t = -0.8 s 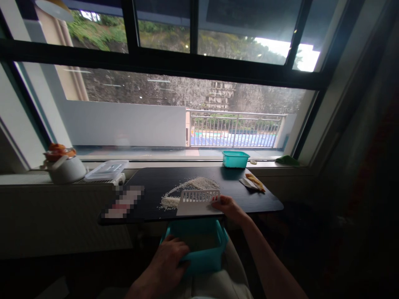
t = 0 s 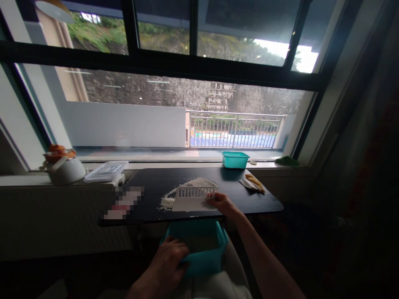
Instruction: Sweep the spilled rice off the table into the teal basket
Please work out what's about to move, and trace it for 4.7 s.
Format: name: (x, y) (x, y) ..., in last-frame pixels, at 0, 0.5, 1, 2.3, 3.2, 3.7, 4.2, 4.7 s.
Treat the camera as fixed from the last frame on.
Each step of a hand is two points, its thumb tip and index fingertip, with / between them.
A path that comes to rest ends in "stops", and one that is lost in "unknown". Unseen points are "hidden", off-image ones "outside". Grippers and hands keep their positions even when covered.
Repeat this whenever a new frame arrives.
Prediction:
white slotted plastic scraper: (194, 198) (186, 202) (183, 200) (184, 198) (182, 194) (184, 197) (181, 198) (175, 202)
right hand: (206, 201)/(205, 200) (198, 203)/(197, 201) (195, 202)/(195, 201) (195, 200)/(195, 199) (193, 197)/(193, 197) (194, 198)/(194, 198) (191, 201)/(191, 201) (187, 203)/(186, 201)

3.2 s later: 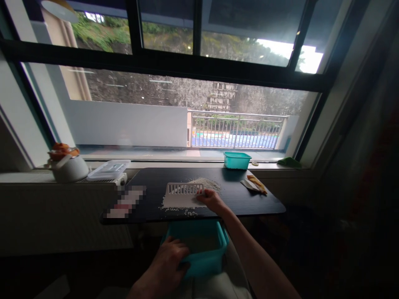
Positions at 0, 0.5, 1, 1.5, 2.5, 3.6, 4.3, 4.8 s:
white slotted plastic scraper: (184, 194) (186, 197) (183, 198) (177, 202) (185, 204) (182, 192) (182, 201) (184, 201)
right hand: (196, 197)/(195, 197) (197, 199)/(196, 198) (193, 201)/(193, 201) (189, 203)/(189, 201) (197, 205)/(196, 203) (192, 195)/(192, 193) (194, 203)/(194, 202) (196, 203)/(196, 202)

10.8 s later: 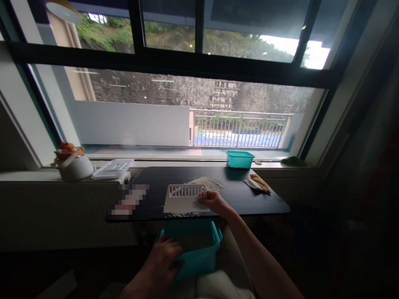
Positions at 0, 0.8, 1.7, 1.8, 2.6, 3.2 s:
white slotted plastic scraper: (186, 198) (184, 199) (195, 197) (191, 197) (189, 195) (190, 199)
right hand: (197, 201)/(197, 199) (195, 202)/(196, 201) (208, 200)/(207, 198) (203, 200)/(202, 198) (199, 199)/(199, 197) (202, 202)/(202, 200)

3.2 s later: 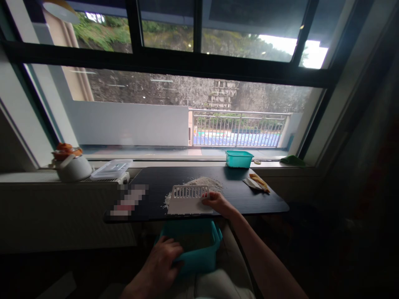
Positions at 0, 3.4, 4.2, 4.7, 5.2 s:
teal plastic basket: (189, 246) (185, 238) stops

